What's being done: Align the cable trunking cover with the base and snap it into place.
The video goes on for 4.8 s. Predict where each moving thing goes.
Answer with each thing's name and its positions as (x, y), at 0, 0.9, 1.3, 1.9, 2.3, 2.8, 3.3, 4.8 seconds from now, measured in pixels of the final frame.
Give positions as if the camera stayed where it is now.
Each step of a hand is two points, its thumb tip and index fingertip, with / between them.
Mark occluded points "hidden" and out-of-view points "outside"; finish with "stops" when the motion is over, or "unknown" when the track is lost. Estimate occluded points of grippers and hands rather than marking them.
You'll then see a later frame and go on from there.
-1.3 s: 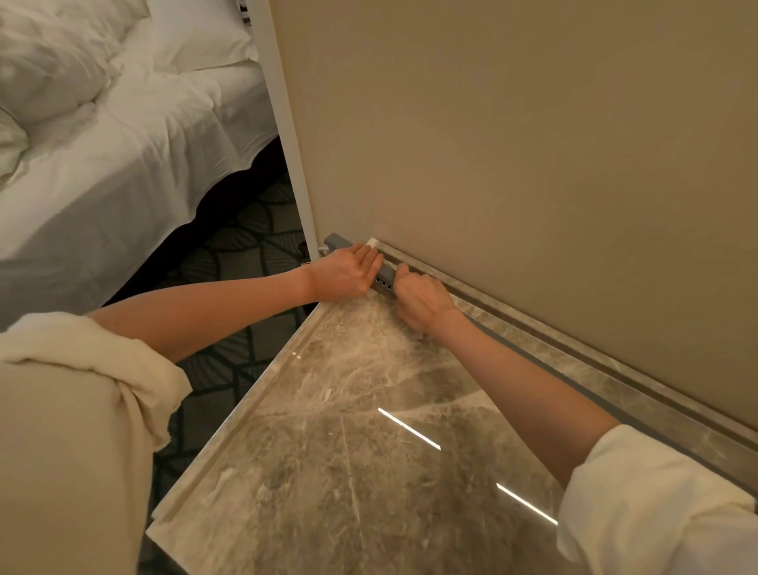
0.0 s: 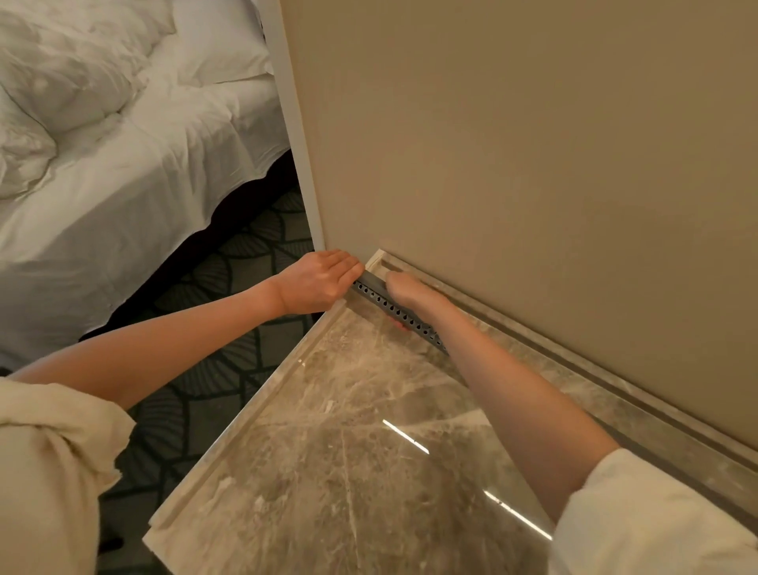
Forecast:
long gray slotted cable trunking with cover: (557, 405) (533, 417) (529, 412) (524, 416) (528, 418) (571, 442) (586, 453) (547, 422)
left hand: (351, 279)/(357, 265) (362, 268)/(329, 290) (367, 269)/(334, 291) (360, 268)/(330, 291) (360, 269)/(330, 292) (367, 296)/(359, 286) (406, 344)/(401, 324) (320, 298)/(330, 276)
right hand: (393, 279)/(384, 300) (378, 302)/(374, 307) (380, 298)/(375, 308) (379, 297)/(377, 308) (379, 297)/(378, 311) (399, 350)/(420, 338) (447, 374)/(463, 366) (387, 303)/(392, 326)

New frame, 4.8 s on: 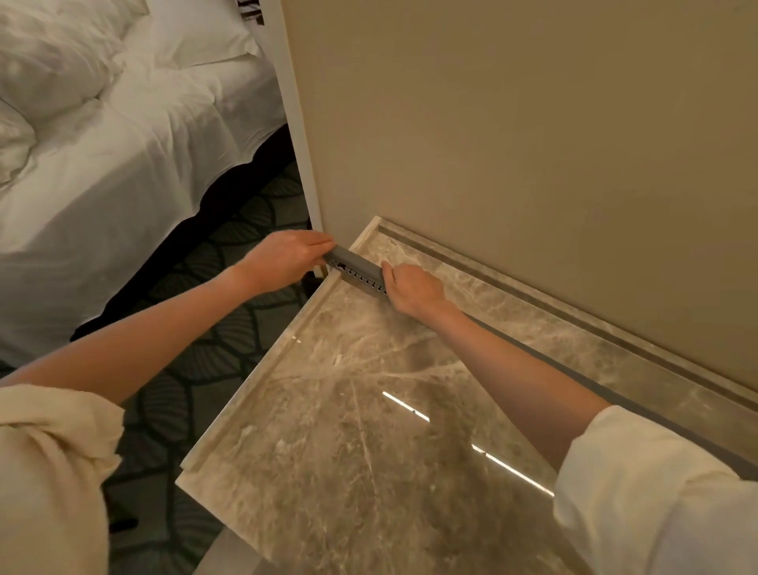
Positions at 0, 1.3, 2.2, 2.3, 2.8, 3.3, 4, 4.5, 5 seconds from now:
long gray slotted cable trunking with cover: (539, 360) (513, 356) (525, 359) (536, 366) (599, 403) (643, 428) (654, 392) (651, 368) (679, 365)
left hand: (324, 261)/(332, 240) (354, 235)/(334, 252) (351, 234)/(331, 252) (349, 229)/(337, 241) (496, 331)/(474, 323) (606, 425)/(612, 396) (631, 398)/(619, 368) (589, 360)/(582, 329) (593, 342)/(595, 322)
right hand: (387, 263)/(393, 286) (375, 246)/(368, 266) (382, 248)/(378, 271) (408, 260)/(411, 272) (613, 367)/(620, 362) (696, 474)/(708, 437) (746, 444)/(750, 423) (732, 415)/(740, 393) (738, 401)/outside

